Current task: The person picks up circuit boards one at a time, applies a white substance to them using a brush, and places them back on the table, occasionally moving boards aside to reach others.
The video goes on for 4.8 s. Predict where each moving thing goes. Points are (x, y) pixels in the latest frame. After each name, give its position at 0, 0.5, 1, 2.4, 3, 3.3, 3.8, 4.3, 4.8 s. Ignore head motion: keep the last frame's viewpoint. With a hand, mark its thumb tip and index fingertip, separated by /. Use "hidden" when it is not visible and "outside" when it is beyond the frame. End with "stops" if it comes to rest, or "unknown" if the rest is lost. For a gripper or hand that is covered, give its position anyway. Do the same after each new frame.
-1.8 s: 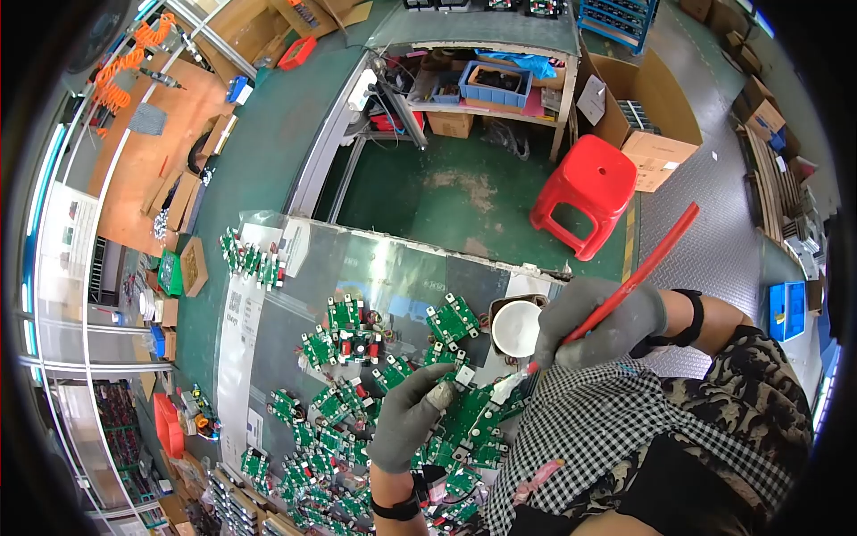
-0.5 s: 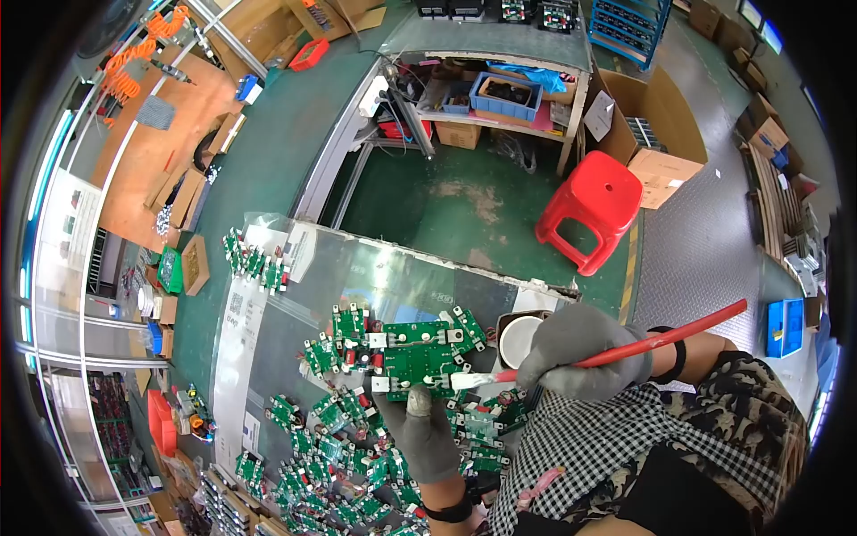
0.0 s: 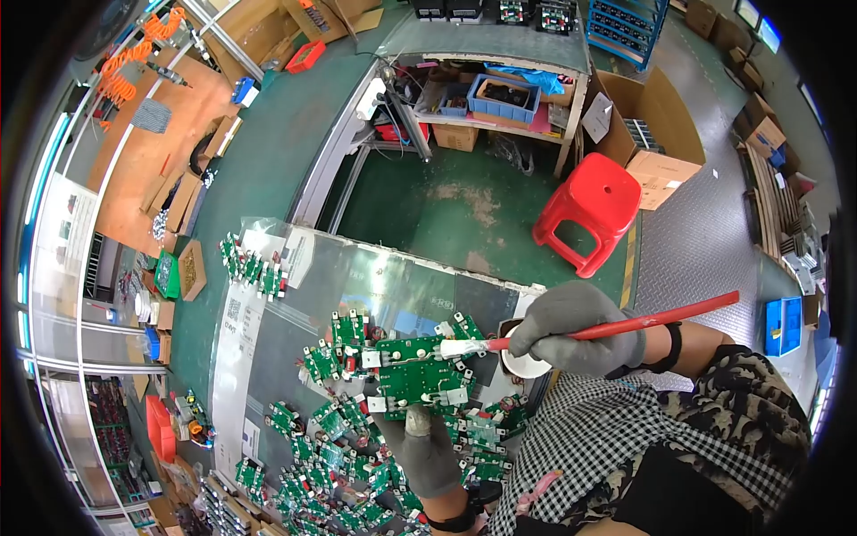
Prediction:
red-handled brush: (600, 331) (565, 310) (591, 252) (568, 335) (594, 306) (600, 302) (587, 306) (580, 306) (614, 341)
green circuit board: (416, 375) (368, 357) (265, 322) (259, 314) stops
green circuit board: (360, 365) (360, 365) (360, 365) (276, 375) (345, 371) (350, 361) (364, 342) (334, 375) (470, 449)
left hand: (412, 412)/(385, 376) (368, 390)/(350, 365) (263, 332)/(266, 325) (280, 412)/(260, 405) (339, 386)/(319, 389) (348, 378)/(338, 383) (369, 367)/(343, 357) (311, 394)/(305, 375) (445, 428)/(452, 400)
right hand: (548, 345)/(527, 349) (515, 327)/(497, 329) (565, 255)/(557, 263) (548, 350)/(544, 353) (582, 309)/(572, 321) (594, 297)/(574, 305) (582, 296)/(556, 312) (572, 303)/(539, 319) (553, 392)/(536, 396)

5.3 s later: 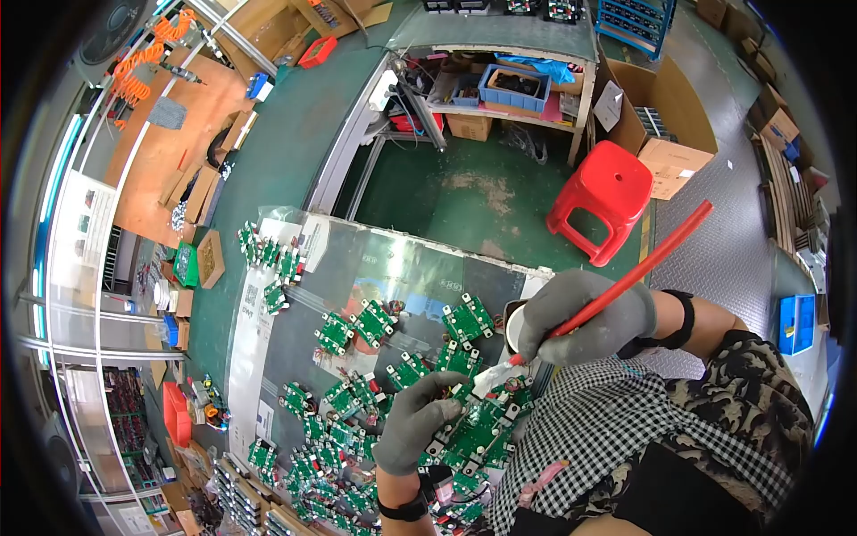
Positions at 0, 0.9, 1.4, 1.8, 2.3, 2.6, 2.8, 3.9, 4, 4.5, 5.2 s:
red-handled brush: (605, 299) (605, 309) (603, 292) (606, 358) (605, 358) (610, 325) (602, 324) (585, 232) (585, 250) (617, 303) (578, 320)
green circuit board: (479, 429) (466, 426) (467, 428) (409, 355) (409, 358) (408, 362) (411, 364) (310, 273) stops
green circuit board: (335, 334) (335, 334) (335, 334) (335, 334) (335, 334) (335, 334) (335, 334) (335, 334) (335, 334) (336, 326) (344, 314)
left hand: (454, 404)/(464, 380) (436, 403)/(448, 379) (438, 409)/(446, 382) (405, 394)/(378, 366) (408, 397)/(375, 372) (401, 406)/(370, 372) (407, 405)/(375, 374) (310, 318)/(310, 319) (320, 344)/(311, 349) (337, 338)/(324, 336) (334, 334)/(332, 335)
right hand: (553, 352)/(533, 359) (558, 373)/(542, 378) (552, 338)/(535, 344) (543, 378)/(529, 377) (536, 379)/(522, 375) (547, 339)/(531, 337) (539, 342)/(524, 337) (563, 245)/(561, 252) (558, 266)/(555, 269) (585, 318)/(579, 318) (552, 330)/(547, 334)

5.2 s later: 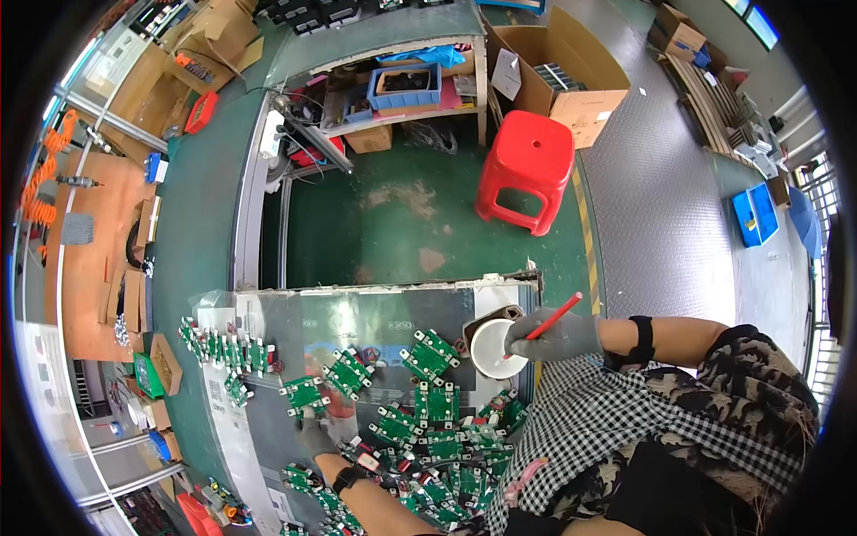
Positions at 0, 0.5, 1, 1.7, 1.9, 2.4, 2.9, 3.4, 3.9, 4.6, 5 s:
red-handled brush: (542, 328) (548, 305) (574, 302) (541, 326) (525, 353) (574, 377) (598, 371) (607, 390) (598, 427) (585, 438) (564, 413)
green circuit board: (305, 395) (309, 434) (305, 434) (314, 463) (395, 478) (428, 489) (432, 488) (423, 479) (429, 462) (445, 459) (459, 448)
left hand: (305, 409)/(304, 409) (304, 431)/(305, 436) (317, 420)/(299, 444) (355, 454)/(327, 445) (406, 476)/(396, 449) (470, 467)/(441, 456) (438, 483)/(427, 458) (437, 480)/(423, 458) (467, 462)/(437, 450) (474, 458)/(454, 449) (489, 449)/(473, 439)
right hand: (518, 350)/(514, 353) (531, 324)/(525, 337) (565, 305)/(553, 320) (533, 321)/(507, 335) (501, 375)/(484, 384) (534, 417)/(513, 428) (551, 422)/(533, 430) (563, 438)/(544, 447) (557, 471)/(539, 482) (544, 481)/(523, 493) (518, 459)/(500, 468)

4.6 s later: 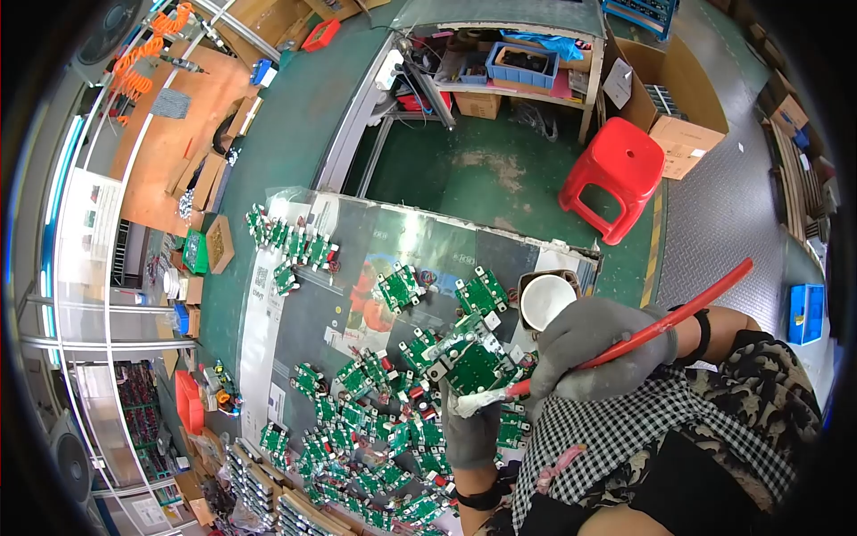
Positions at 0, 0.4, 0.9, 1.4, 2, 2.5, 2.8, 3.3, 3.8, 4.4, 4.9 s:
red-handled brush: (620, 350) (607, 316) (586, 295) (567, 235) (590, 195) (583, 193) (614, 217) (594, 278) (599, 263) (646, 267) (656, 278)
green circuit board: (474, 364) (489, 362) (480, 362) (375, 320) (319, 301) (279, 287) (270, 293) stops
green circuit board: (399, 288) (399, 288) (399, 288) (399, 288) (399, 288) (399, 288) (399, 288) (403, 286) (436, 346) (518, 381) (522, 381)
left hand: (494, 389)/(481, 370) (510, 386)/(500, 368) (502, 380)/(492, 363) (388, 335)/(382, 320) (328, 311)/(332, 300) (287, 295)/(289, 284) (382, 291)/(376, 293) (386, 290)/(380, 286) (410, 337)/(407, 327) (496, 354)/(495, 339) (501, 356)/(496, 343)
right hand: (570, 388)/(547, 394) (555, 351)/(535, 357) (538, 330)/(519, 333) (540, 258)/(526, 263) (577, 204)/(569, 211) (565, 198)/(557, 204) (595, 226)/(585, 233) (564, 291)/(565, 297) (569, 279)/(569, 294) (607, 303)/(592, 313) (610, 320)/(597, 327)

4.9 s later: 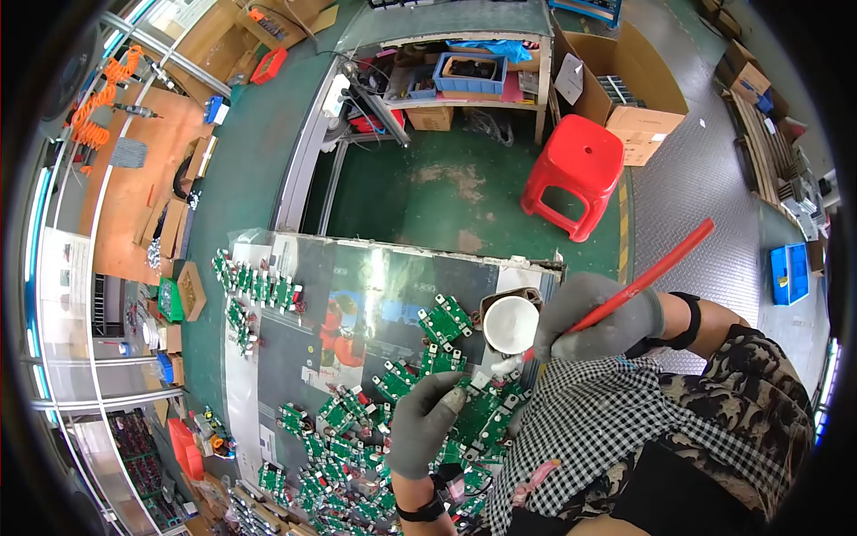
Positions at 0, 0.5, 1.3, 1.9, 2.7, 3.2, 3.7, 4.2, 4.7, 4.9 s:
red-handled brush: (613, 304) (618, 309) (605, 342) (591, 338) (559, 314) (570, 256) (544, 244) (559, 308) (559, 296) (560, 334)
green circuit board: (485, 417) (478, 416) (411, 348) (413, 354) (396, 370) (289, 353) (266, 327) stops
left hand: (463, 393)/(459, 378) (448, 391)/(448, 375) (413, 379)/(394, 357) (411, 389)/(395, 363) (396, 408)/(376, 380) (292, 358)/(292, 351) (332, 329)/(332, 323) (438, 323)/(422, 318) (436, 324)/(417, 317) (430, 320)/(414, 312)
right hand: (565, 355)/(552, 361) (568, 366)/(554, 373) (542, 364)/(529, 366) (536, 361)/(522, 368) (516, 337)/(502, 340) (545, 265)/(540, 274) (517, 261)/(517, 263) (539, 318)/(534, 318) (545, 309)/(538, 318) (545, 334)/(540, 335)

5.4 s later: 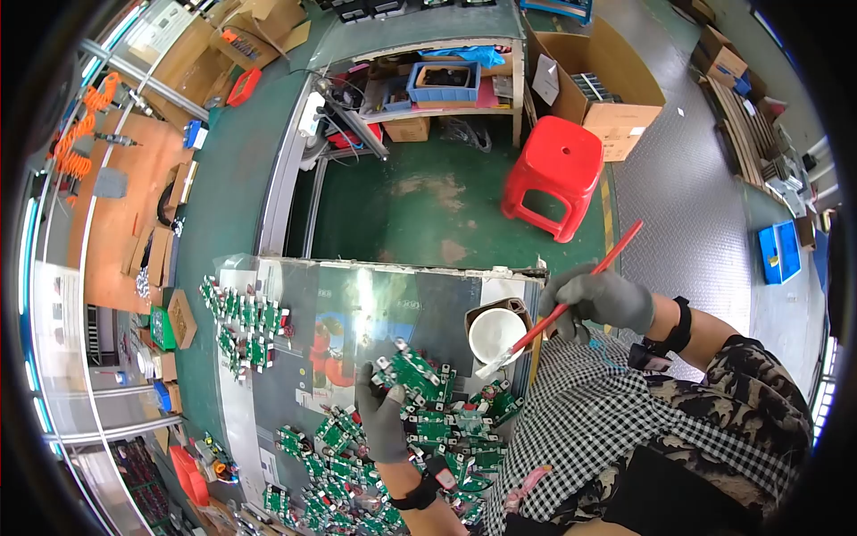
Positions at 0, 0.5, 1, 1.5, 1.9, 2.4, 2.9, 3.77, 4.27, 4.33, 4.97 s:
red-handled brush: (565, 306) (556, 296) (574, 302) (580, 301) (584, 319) (584, 322) (582, 365) (570, 342) (540, 331) (526, 324) (529, 246)
green circuit board: (410, 374) (471, 422) (475, 436) (472, 435) (465, 433) (466, 431) (389, 379) (386, 388) (380, 390) (375, 391) (288, 370)
left hand: (394, 388)/(376, 363) (440, 411)/(443, 376) (448, 421)/(456, 388) (444, 422)/(450, 388) (435, 421)/(440, 387) (435, 419)/(438, 387) (392, 410)/(373, 385) (392, 420)/(363, 395) (386, 424)/(354, 395) (381, 427)/(350, 400) (307, 365)/(294, 366)
right hand: (566, 298)/(549, 317) (539, 306)/(518, 323) (538, 362)/(522, 369) (541, 356)/(527, 361) (546, 378)/(534, 387) (543, 380)/(532, 391) (530, 385)/(515, 386) (521, 362)/(505, 367) (498, 353)/(481, 357) (493, 350)/(480, 355) (505, 256)/(505, 266)

